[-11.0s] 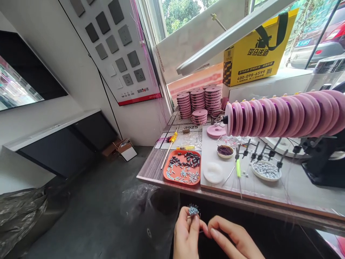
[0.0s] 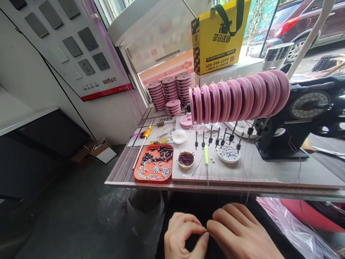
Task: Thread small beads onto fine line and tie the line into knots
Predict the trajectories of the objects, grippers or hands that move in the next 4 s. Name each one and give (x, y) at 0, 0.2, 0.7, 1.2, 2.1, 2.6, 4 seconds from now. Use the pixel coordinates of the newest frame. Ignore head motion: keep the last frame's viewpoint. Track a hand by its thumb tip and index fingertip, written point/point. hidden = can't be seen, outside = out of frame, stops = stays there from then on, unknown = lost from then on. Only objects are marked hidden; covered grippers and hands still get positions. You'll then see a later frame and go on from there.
left hand: (204, 231)/(207, 236) (203, 231)/(206, 237) (199, 230)/(205, 239) (199, 233)/(204, 242) (200, 230)/(203, 237) (201, 228)/(206, 235) (216, 224)/(216, 219)
right hand: (215, 226)/(211, 233) (216, 226)/(211, 232) (211, 222)/(213, 238) (211, 224)/(212, 241) (213, 226)/(214, 237) (218, 224)/(213, 230) (225, 218)/(227, 230)

